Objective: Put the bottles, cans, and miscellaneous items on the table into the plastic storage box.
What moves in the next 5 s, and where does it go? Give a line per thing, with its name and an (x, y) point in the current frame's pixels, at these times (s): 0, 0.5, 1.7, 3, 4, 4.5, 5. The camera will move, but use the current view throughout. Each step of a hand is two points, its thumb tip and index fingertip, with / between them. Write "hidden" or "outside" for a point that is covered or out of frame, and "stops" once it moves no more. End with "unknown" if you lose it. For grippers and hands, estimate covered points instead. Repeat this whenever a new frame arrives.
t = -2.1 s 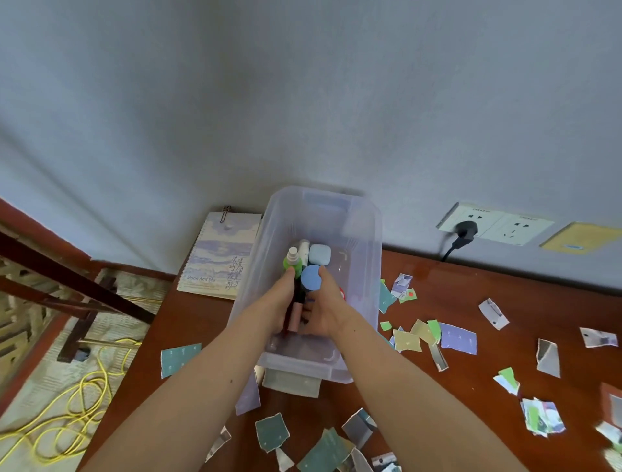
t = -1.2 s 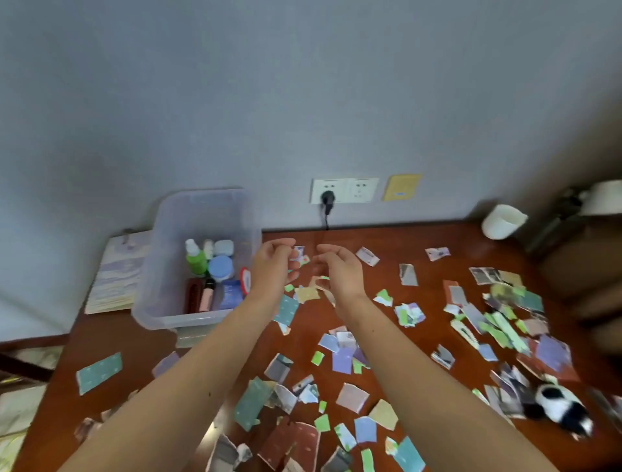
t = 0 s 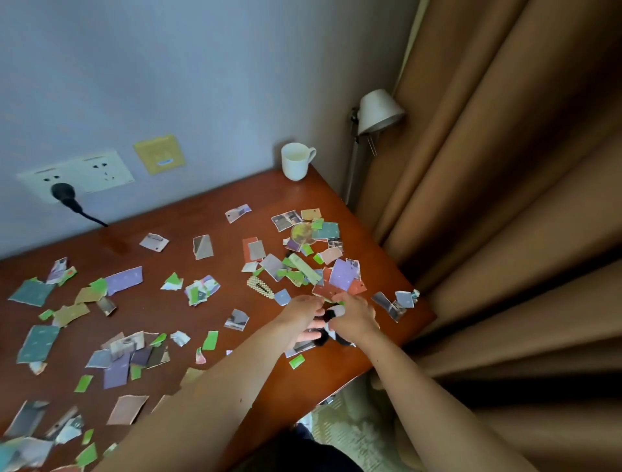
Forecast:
panda plush toy: (331, 324) (327, 311) (231, 282) outside outside outside outside
pearl hair clip: (260, 286) (260, 286) (257, 281) outside hidden hidden hidden
left hand: (320, 303)/(324, 303) (322, 291)/(326, 293) (230, 271)/(232, 266) outside outside outside (26, 269)/(29, 260)
right hand: (331, 322)/(333, 296) (321, 303)/(334, 296) (262, 284)/(259, 271) outside outside outside (83, 257)/(77, 247)

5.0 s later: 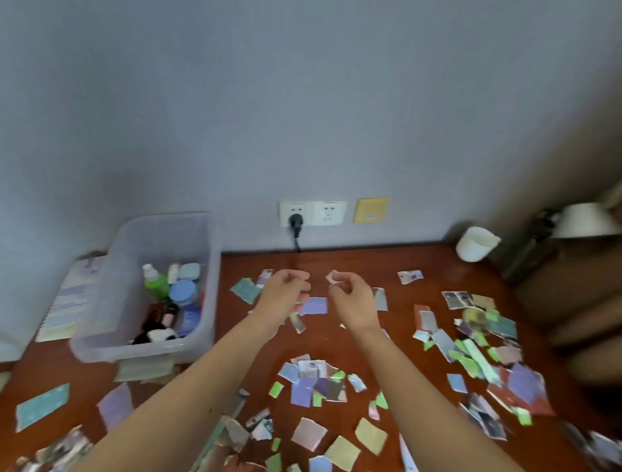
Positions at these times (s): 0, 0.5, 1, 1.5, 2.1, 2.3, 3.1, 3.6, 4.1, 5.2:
pale green tube with black cap: (480, 360) (480, 360) (480, 360) (472, 342) (446, 306) (446, 307) (405, 293) (284, 289) (160, 280) (175, 319)
round glittery case: (474, 318) (474, 318) (474, 318) (474, 318) (473, 317) (472, 317) (433, 302) (317, 290) (193, 280) (191, 313)
left hand: (301, 285)/(307, 279) (439, 313)/(445, 311) (468, 344)/(471, 341) (469, 336)/(477, 341) (453, 305)/(455, 311) (452, 307)/(457, 313) (413, 292)/(414, 298) (292, 287)/(296, 295) (171, 289)/(177, 292) (170, 278)/(181, 287)
right hand: (336, 288)/(331, 278) (465, 321)/(461, 311) (480, 357)/(481, 343) (472, 352)/(473, 351) (472, 325)/(474, 300) (473, 326)/(477, 300) (444, 294)/(443, 290) (325, 282)/(324, 277) (208, 279)/(201, 265) (180, 270)/(182, 288)

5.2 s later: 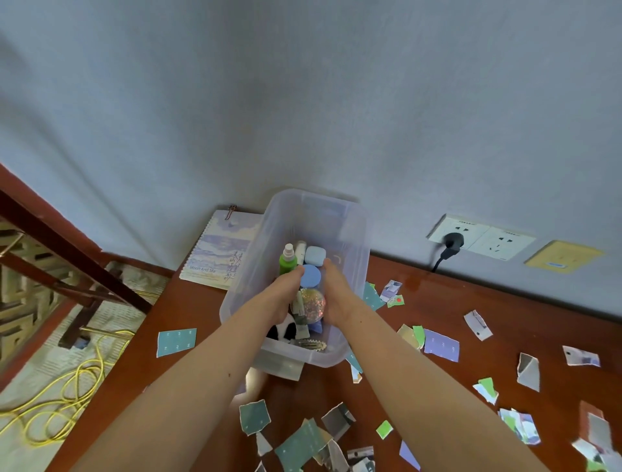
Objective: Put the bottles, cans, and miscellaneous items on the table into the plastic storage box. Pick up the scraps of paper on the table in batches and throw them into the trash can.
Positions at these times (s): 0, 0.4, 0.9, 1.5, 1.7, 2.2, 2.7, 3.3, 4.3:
left hand: (305, 266)/(308, 276) (296, 282)/(309, 276) (329, 390)/(337, 386) outside outside outside outside outside outside
right hand: (314, 259)/(305, 273) (351, 288)/(339, 277) (376, 408)/(359, 400) outside outside outside outside outside outside

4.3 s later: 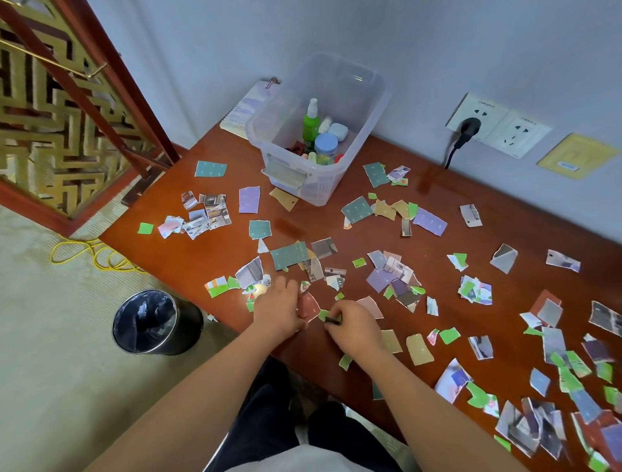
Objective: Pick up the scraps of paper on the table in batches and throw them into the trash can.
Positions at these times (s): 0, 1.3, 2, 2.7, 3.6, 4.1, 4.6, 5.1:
bunch of paper scraps with red dotted piece: (306, 307) (285, 281) (292, 273) (299, 252) (303, 257) (303, 257) (302, 256) (318, 239)
bunch of gray and green paper scraps: (331, 318) (330, 313) (339, 282) (316, 261) (326, 248) (321, 250) (320, 254) (342, 240)
left hand: (307, 323)/(295, 295) (280, 277)/(287, 274) (284, 266)/(285, 275) (292, 255)/(294, 246) (299, 257)/(307, 237) (291, 258)/(303, 241) (294, 258)/(300, 240) (307, 243)/(308, 231)
right hand: (327, 322)/(330, 320) (326, 321)/(328, 307) (337, 274)/(333, 272) (309, 264)/(317, 272) (321, 251)/(335, 242) (325, 253)/(327, 251) (310, 254)/(309, 254) (334, 239)/(327, 239)

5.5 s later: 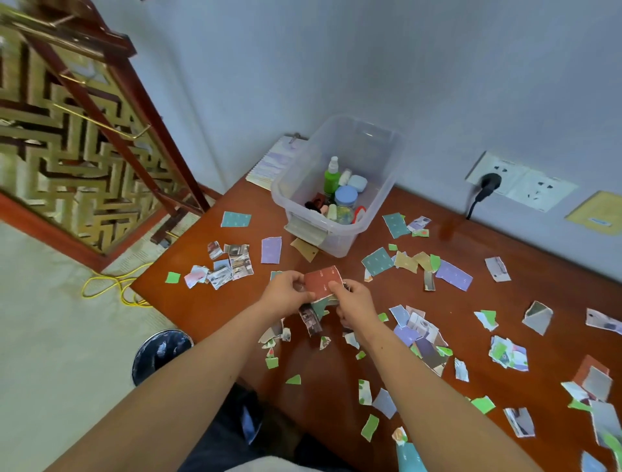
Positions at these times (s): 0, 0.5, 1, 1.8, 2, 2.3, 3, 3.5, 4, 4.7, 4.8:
bunch of paper scraps with red dotted piece: (322, 284) (218, 271) (87, 282) (162, 352) (161, 353) (149, 345) hidden hidden hidden hidden hidden
bunch of green, white and printed paper scraps: (172, 277) (172, 277) (172, 277) (172, 277) (172, 277) (172, 277) (172, 277) (172, 277) (174, 278) (178, 266) (177, 265)
left hand: (314, 297)/(311, 289) (210, 283)/(206, 273) (79, 294)/(72, 287) (160, 356)/(162, 355) (157, 351)/(165, 353) (147, 352)/(152, 347) (87, 287)/(94, 280) (170, 275)/(173, 264) (175, 277)/(171, 269) (176, 263)/(182, 258) (179, 259)/(181, 259)
right hand: (332, 283)/(328, 291) (226, 266)/(218, 269) (95, 278)/(91, 285) (164, 346)/(167, 350) (164, 352)/(171, 354) (165, 345)/(165, 342) (110, 290)/(102, 284) (187, 274)/(187, 264) (194, 277)/(199, 271) (196, 273)/(203, 274) (205, 270)/(209, 268)

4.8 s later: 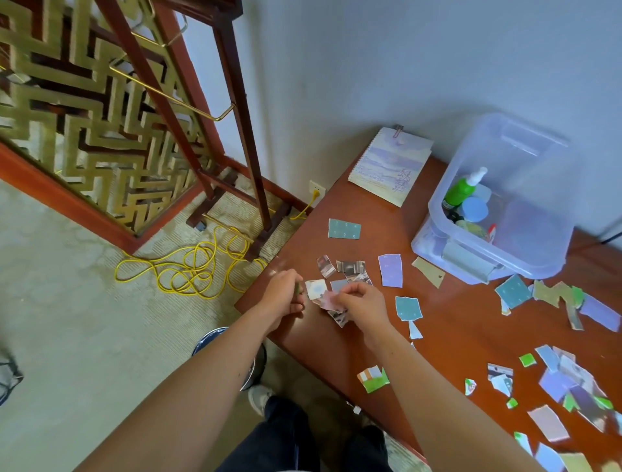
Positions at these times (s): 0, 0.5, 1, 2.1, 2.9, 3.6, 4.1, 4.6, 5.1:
bunch of green, white and printed paper scraps: (297, 288) (318, 290) (317, 295) (321, 296) (327, 268) (325, 265) (328, 251) hidden hidden
bunch of pink and printed paper scraps: (330, 301) (346, 309) (345, 310) (360, 302) (374, 264) (353, 268) (348, 268) (376, 258) (359, 270)
left hand: (298, 281)/(303, 282) (322, 300)/(318, 278) (321, 289)/(312, 290) (328, 302)/(322, 286) (318, 260)/(326, 260) (324, 270)/(323, 259) (327, 250)/(326, 248) (345, 234)/(346, 219) (346, 238)/(341, 220)
right hand: (333, 297)/(336, 294) (343, 305)/(350, 304) (336, 314)/(350, 296) (356, 307)/(355, 305) (364, 263)/(357, 262) (350, 268)/(356, 258) (353, 271)/(356, 263) (377, 252)/(373, 247) (354, 274)/(370, 267)

